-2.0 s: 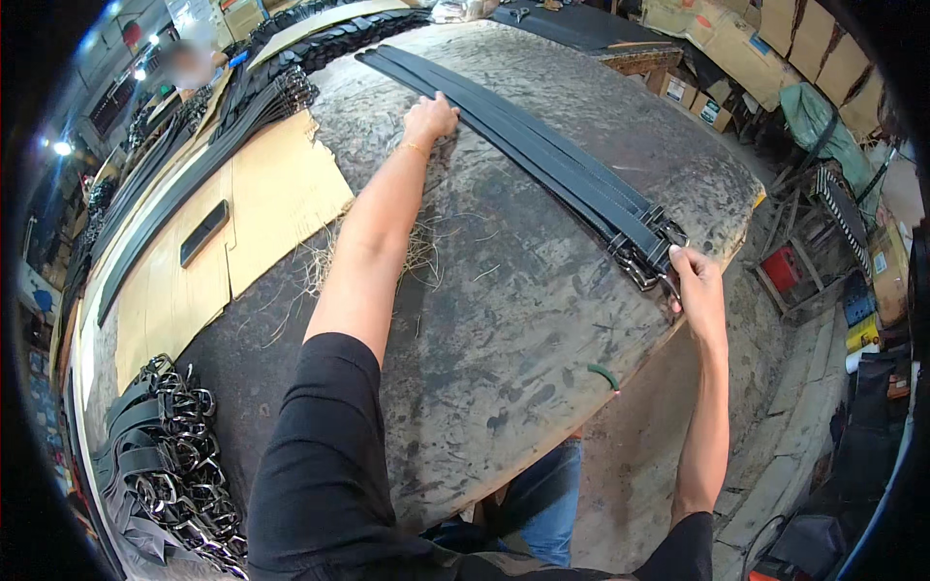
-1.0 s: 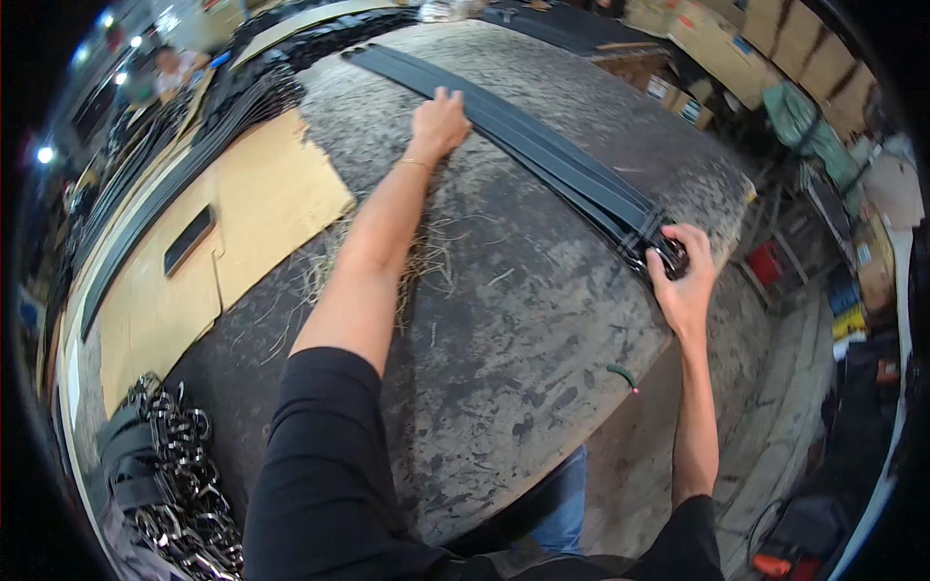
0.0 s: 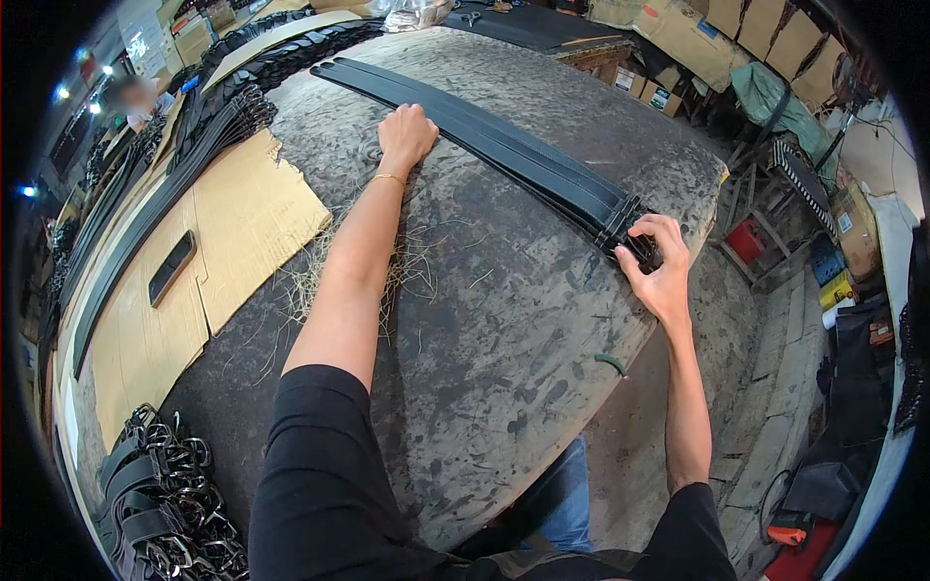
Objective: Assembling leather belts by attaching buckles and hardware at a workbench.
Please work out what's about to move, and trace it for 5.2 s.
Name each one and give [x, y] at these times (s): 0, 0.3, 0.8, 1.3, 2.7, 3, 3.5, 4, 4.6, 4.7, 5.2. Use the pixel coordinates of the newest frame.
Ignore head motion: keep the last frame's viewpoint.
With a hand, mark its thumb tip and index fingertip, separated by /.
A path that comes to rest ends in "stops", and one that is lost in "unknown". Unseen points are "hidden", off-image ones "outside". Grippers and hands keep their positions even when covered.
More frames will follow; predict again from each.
bundle of black belts: [497, 144] [502, 144] [500, 143] [501, 145] [478, 136] stops
green stick with glowing tip: [610, 362] [610, 362] [610, 362] [610, 362] [610, 362] [610, 362] [610, 346] [634, 330] [627, 293] [633, 299] [656, 343]
small gray cloth: hidden hidden hidden hidden hidden hidden [390, 523] [393, 536] [407, 533] [407, 543] [402, 534]
left hand: [426, 120]/[416, 121] [434, 124]/[428, 114] [452, 124]/[444, 111] [451, 125]/[440, 115] unknown
right hand: [622, 252]/[636, 234] [622, 253]/[641, 228] [620, 236]/[653, 195] [629, 226]/[640, 202] [633, 186]/[651, 178] [629, 245]/[622, 232] [585, 311]/[583, 295] [620, 297]/[615, 286] [629, 297]/[624, 276] [636, 307]/[633, 287] [657, 350]/[651, 333]

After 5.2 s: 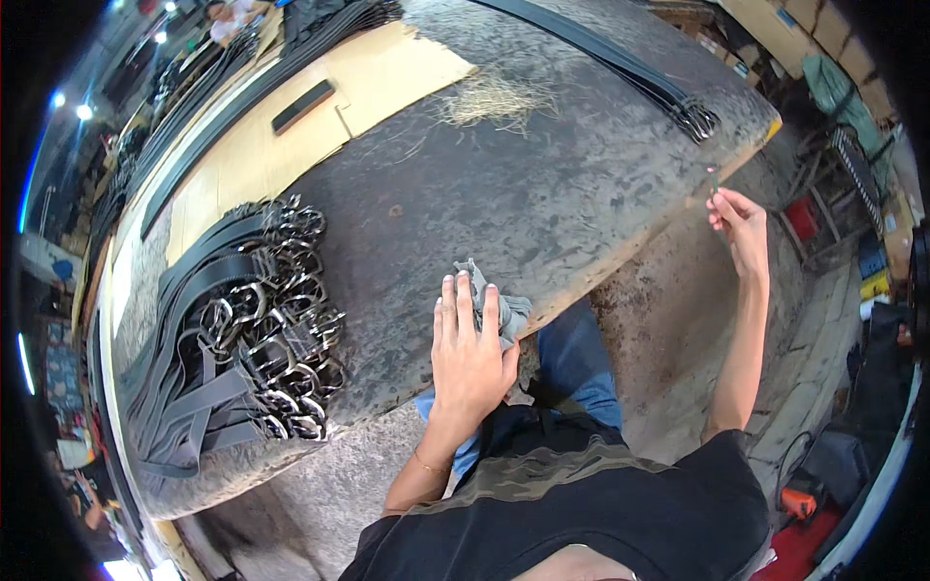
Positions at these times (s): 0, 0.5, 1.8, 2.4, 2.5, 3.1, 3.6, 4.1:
green stick with glowing tip: [713, 186] [684, 200] [798, 264] [717, 242] [717, 232] [686, 172] [631, 171] [606, 171]
small gray cloth: [500, 308] [519, 294] [757, 235] [232, 416] [244, 396] hidden hidden [525, 276]
black stitched belt with buckle: [208, 395] [208, 395] [208, 395] [208, 395] [208, 395] [284, 337] [365, 327] [360, 328]
left hand: [508, 337]/[491, 289] [523, 323]/[517, 268] [731, 238]/[748, 214] [240, 404]/[207, 373] [251, 394]/[222, 355] [492, 286]/[480, 263] [536, 249]/[540, 209] [536, 229]/[540, 214]
right hand: [715, 199]/[710, 191] [685, 213]/[680, 205] [787, 260]/[784, 250] [723, 253]/[716, 247] [721, 244]/[715, 238] [693, 187]/[685, 178] [640, 187]/[630, 175] [612, 185]/[606, 181]

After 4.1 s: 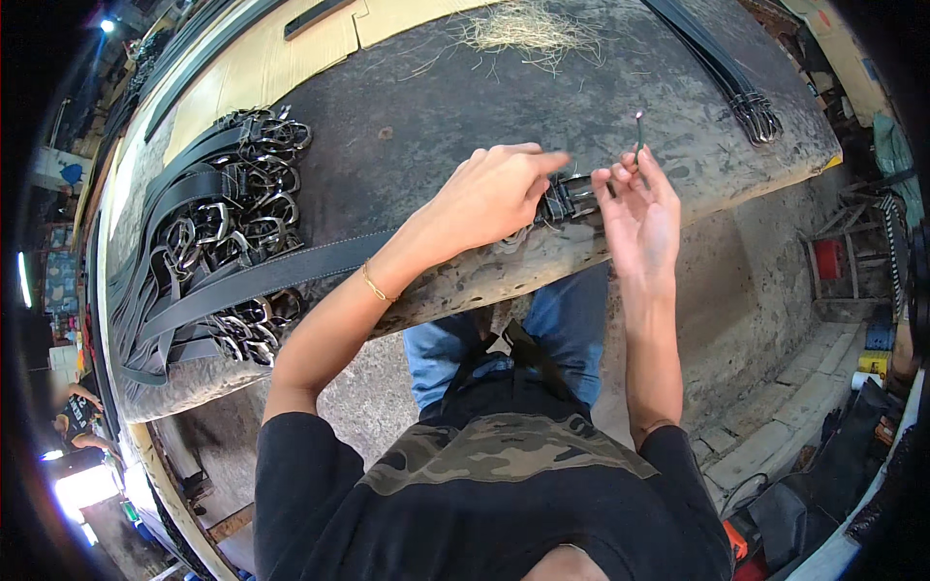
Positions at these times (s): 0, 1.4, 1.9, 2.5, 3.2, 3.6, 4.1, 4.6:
green stick with glowing tip: [639, 138] [573, 194] [585, 175] [607, 149] [619, 142] [559, 189] [556, 217] [554, 217]
black stitched belt with buckle: [320, 261] [357, 268] [345, 265] [389, 239] [342, 245] [341, 249] stops
left hand: [542, 183]/[551, 166] [542, 197]/[539, 190] [533, 165]/[529, 160] [454, 60]/[447, 56] [537, 241]/[543, 229] [523, 221]/[520, 213] stops
right hand: [644, 155]/[637, 149] [585, 201]/[592, 198] [601, 184]/[605, 181] [620, 160]/[620, 156] [631, 153]/[632, 147] [577, 200]/[581, 198] [572, 216]/[578, 210] [571, 214]/[577, 208]

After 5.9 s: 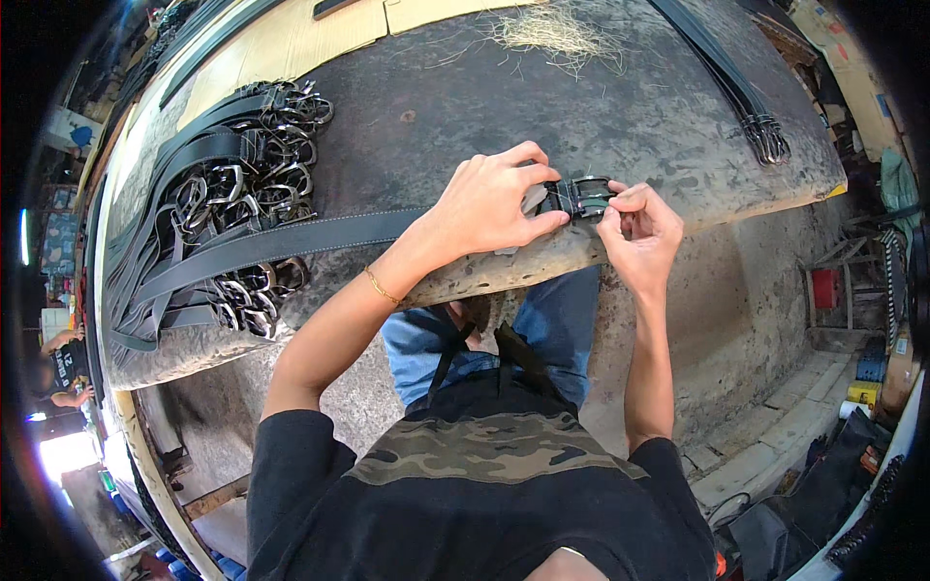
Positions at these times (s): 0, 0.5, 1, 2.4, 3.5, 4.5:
green stick with glowing tip: [593, 212] [590, 206] [592, 201] [614, 178] [563, 190] [629, 158]
small gray cloth: [532, 200] [534, 201] hidden hidden [529, 200] [503, 56]
black stitched belt with buckle: [356, 229] [360, 231] hidden [343, 220] [360, 233] [311, 223]
right hand: [606, 209]/[615, 211] [603, 211]/[613, 212] [604, 211]/[612, 208] [625, 180]/[631, 176] [576, 189]/[584, 185] [644, 172]/[653, 159]

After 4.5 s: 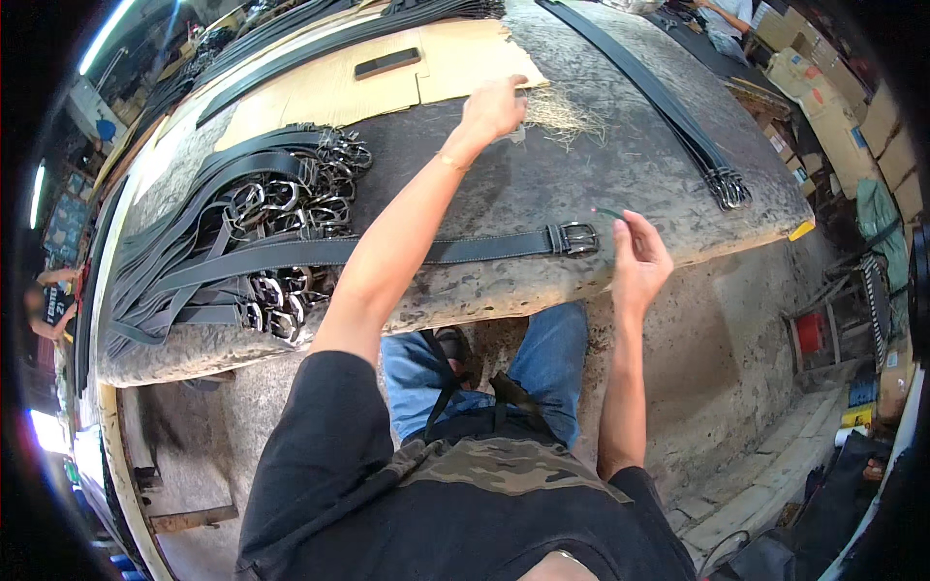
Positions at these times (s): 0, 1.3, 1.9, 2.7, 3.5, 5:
green stick with glowing tip: [610, 212] [700, 256] [731, 253] [760, 332] [696, 243] [581, 231]
small gray cloth: [516, 131] [562, 237] [573, 240] [732, 298] hidden hidden
black stitched belt with buckle: [341, 251] [395, 256] [406, 256] [402, 248] [371, 245] [398, 265]
left hand: [527, 100]/[522, 86] [543, 269]/[563, 265] [556, 296]/[581, 284] [719, 297]/[730, 297] [534, 256]/[524, 245] [558, 246]/[556, 240]
right hand: [623, 223]/[629, 212] [689, 261]/[693, 256] [738, 266]/[741, 261] [754, 343]/[757, 336] [697, 259]/[696, 246] [593, 232]/[594, 227]

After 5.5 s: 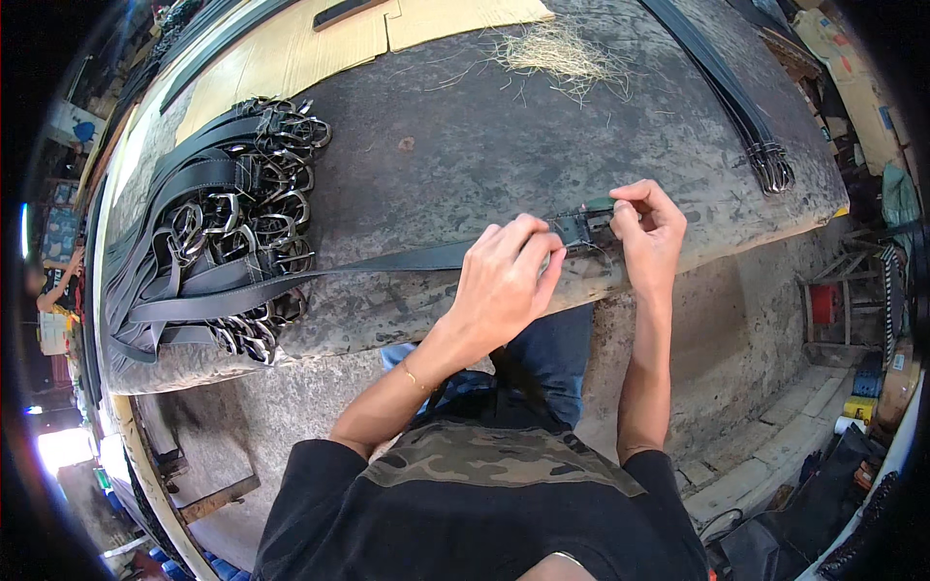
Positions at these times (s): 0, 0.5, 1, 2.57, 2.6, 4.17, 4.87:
green stick with glowing tip: [599, 202] [573, 245] [573, 246] [682, 162] [684, 161] hidden [670, 176]
black stitched belt with buckle: [363, 264] [363, 267] [361, 267] [344, 245] [345, 246] hidden [353, 289]
left hand: [552, 256]/[551, 248] [547, 279]/[548, 268] [550, 279]/[549, 268] [560, 226]/[548, 200] [563, 243]/[557, 217] unknown
right hand: [613, 203]/[611, 199] [592, 241]/[591, 232] [591, 244]/[591, 237] [693, 172]/[689, 160] [694, 172]/[690, 161] unknown

